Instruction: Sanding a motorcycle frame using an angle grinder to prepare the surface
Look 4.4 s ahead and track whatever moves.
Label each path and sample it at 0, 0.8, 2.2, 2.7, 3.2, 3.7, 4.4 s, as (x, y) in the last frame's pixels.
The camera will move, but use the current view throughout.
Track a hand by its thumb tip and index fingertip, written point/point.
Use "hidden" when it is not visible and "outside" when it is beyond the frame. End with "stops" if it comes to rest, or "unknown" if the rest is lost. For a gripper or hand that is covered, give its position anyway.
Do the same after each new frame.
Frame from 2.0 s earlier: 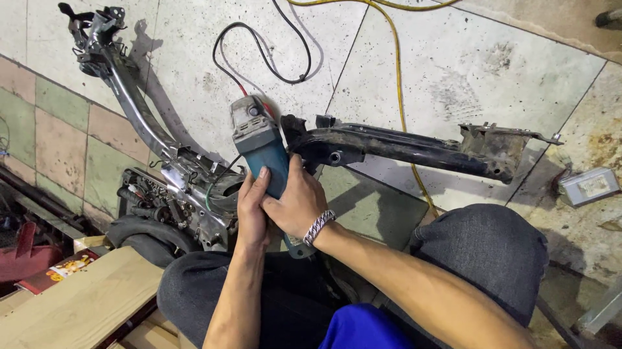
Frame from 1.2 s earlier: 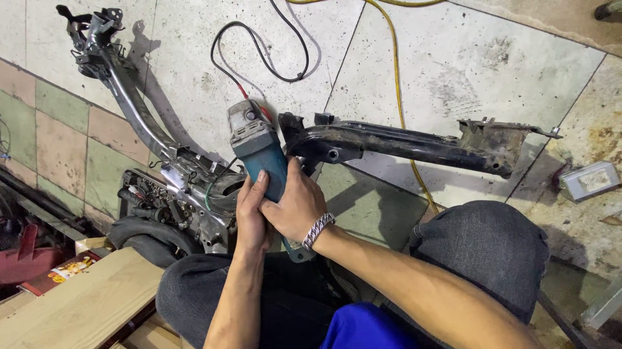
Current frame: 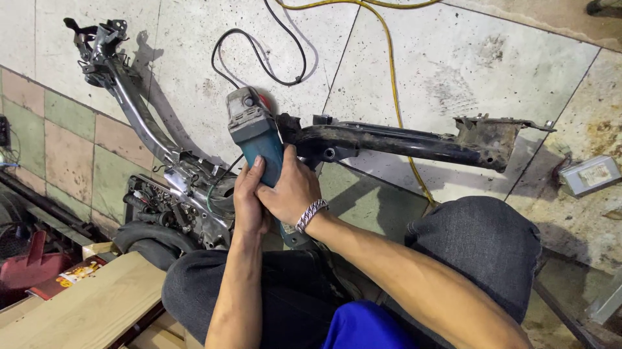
teal angle grinder with red wire brush: (262, 153) (267, 167) (388, 163) (381, 159) (372, 155) (349, 159) (336, 164)
small black rubber piece: (288, 123) (288, 123) (288, 123) (288, 119) (279, 110) (177, 205) (156, 254)
left hand: (260, 159)/(270, 156) (267, 175)/(274, 167) (272, 141)/(271, 131) (290, 123)/(285, 109) (284, 115)/(284, 110) (177, 202)/(178, 194) (160, 248)/(155, 244)
right hand: (263, 184)/(281, 154) (268, 202)/(286, 171) (356, 199)/(386, 165) (360, 195)/(384, 163) (351, 190)/(374, 161) (337, 194)/(350, 156) (340, 197)/(348, 190)

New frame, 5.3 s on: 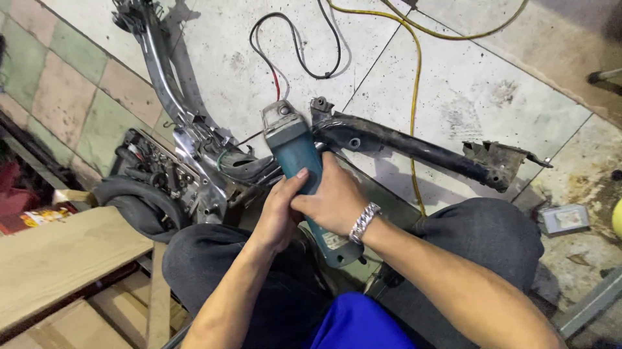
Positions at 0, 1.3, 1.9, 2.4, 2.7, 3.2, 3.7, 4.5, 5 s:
teal angle grinder with red wire brush: (301, 167) (308, 142) (307, 139) (307, 137) (306, 138) (308, 138) (307, 137) (312, 146) (318, 148)
left hand: (305, 170)/(315, 173) (310, 150)/(316, 158) (308, 146)/(317, 154) (310, 141)/(317, 155) (307, 144)/(315, 154) (311, 143)/(318, 155) (310, 145)/(317, 156) (311, 154)/(321, 165) (321, 153)/(327, 166)
right hand: (290, 200)/(313, 170) (307, 156)/(322, 153) (306, 154)/(321, 150) (308, 148)/(319, 149) (304, 152)/(317, 152) (305, 155)/(320, 150) (305, 154)/(320, 149) (313, 159)/(327, 159) (317, 163)/(331, 162)

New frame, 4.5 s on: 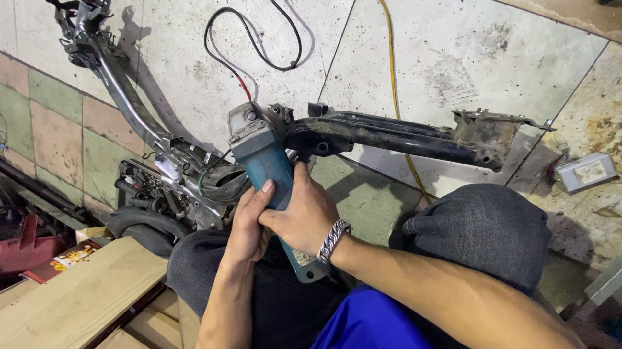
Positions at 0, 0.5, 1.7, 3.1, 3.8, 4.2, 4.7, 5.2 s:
teal angle grinder with red wire brush: (267, 171) (272, 174) (292, 206) (289, 208) (271, 183) (273, 177) (272, 171) (276, 173)
left hand: (270, 178)/(285, 185) (276, 179)/(289, 188) (275, 230)/(292, 204) (301, 215)/(310, 209) (274, 172)/(293, 183) (274, 175)/(285, 179) (267, 164)/(283, 168) (274, 170)/(288, 173)
right hand: (264, 191)/(289, 179) (268, 196)/(293, 182) (313, 238)/(312, 188) (285, 243)/(303, 208) (268, 222)/(290, 174) (277, 230)/(297, 169) (277, 222)/(297, 165) (284, 225)/(301, 167)

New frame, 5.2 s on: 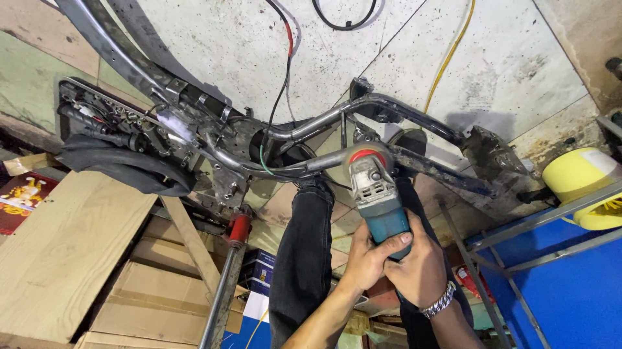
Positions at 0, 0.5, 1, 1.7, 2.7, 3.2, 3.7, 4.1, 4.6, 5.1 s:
teal angle grinder with red wire brush: (383, 214) (377, 213) (379, 216) (394, 220) (399, 212) (399, 214) (398, 214) (399, 212) (403, 208) (405, 207)
left hand: (407, 237)/(397, 220) (400, 234)/(392, 221) (402, 237)/(392, 222) (415, 241)/(402, 220) (417, 239)/(407, 209) (416, 238)/(409, 212) (414, 238)/(410, 213) (415, 238)/(411, 212) (418, 236)/(412, 206) (422, 234)/(417, 205)
right hand: (395, 261)/(402, 211) (387, 259)/(394, 209) (388, 262)/(397, 210) (395, 259)/(411, 216) (395, 248)/(413, 207) (395, 251)/(417, 205) (394, 253)/(415, 209) (396, 255)/(416, 211) (398, 253)/(421, 209) (401, 252)/(421, 209)

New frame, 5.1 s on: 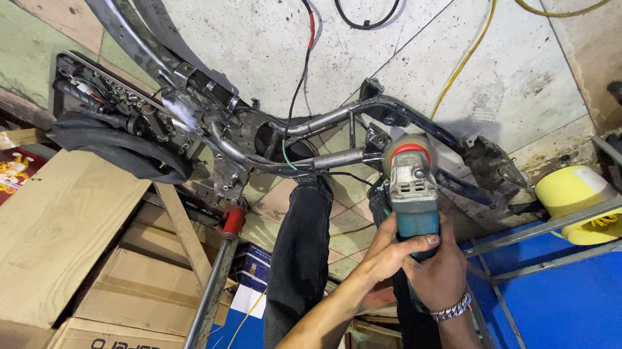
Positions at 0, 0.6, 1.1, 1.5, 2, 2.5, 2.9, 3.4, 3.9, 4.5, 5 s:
teal angle grinder with red wire brush: (416, 212) (416, 213) (392, 223) (383, 220) (379, 217) (375, 214) (370, 211) (358, 208) (365, 209) (377, 215) (379, 214)
left hand: (434, 240)/(428, 211) (433, 243)/(426, 211) (412, 249)/(405, 226) (402, 244)/(392, 223) (397, 242)/(386, 218) (392, 238)/(380, 213) (387, 233)/(378, 211) (376, 228)/(367, 211) (383, 229)/(373, 208) (395, 236)/(384, 214) (398, 236)/(385, 216)
right hand: (408, 256)/(430, 215) (407, 255)/(428, 217) (388, 260)/(408, 220) (382, 262)/(395, 219) (376, 256)/(392, 218) (371, 254)/(385, 216) (367, 252)/(378, 214) (356, 246)/(370, 206) (363, 247)/(376, 207) (370, 252)/(388, 214) (376, 254)/(389, 214)

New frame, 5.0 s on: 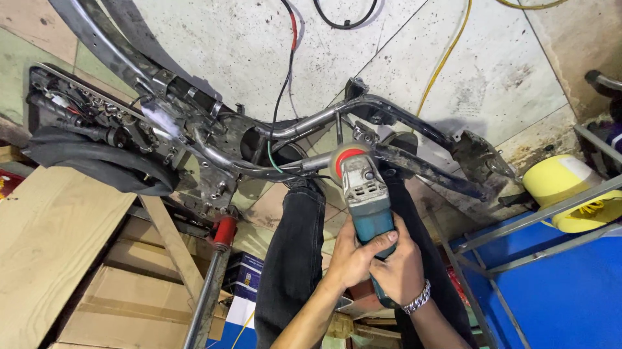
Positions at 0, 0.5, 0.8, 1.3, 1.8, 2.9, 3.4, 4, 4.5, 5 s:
teal angle grinder with red wire brush: (371, 214) (373, 215) (376, 219) (369, 218) (366, 215) (360, 208) (369, 216) (372, 220) (367, 219) (358, 215)
left hand: (391, 235)/(378, 216) (392, 238)/(379, 216) (395, 241)/(382, 220) (391, 239)/(378, 221) (389, 235)/(379, 217) (382, 229)/(369, 206) (392, 236)/(380, 219) (395, 239)/(380, 223) (390, 238)/(373, 216) (381, 231)/(371, 217)

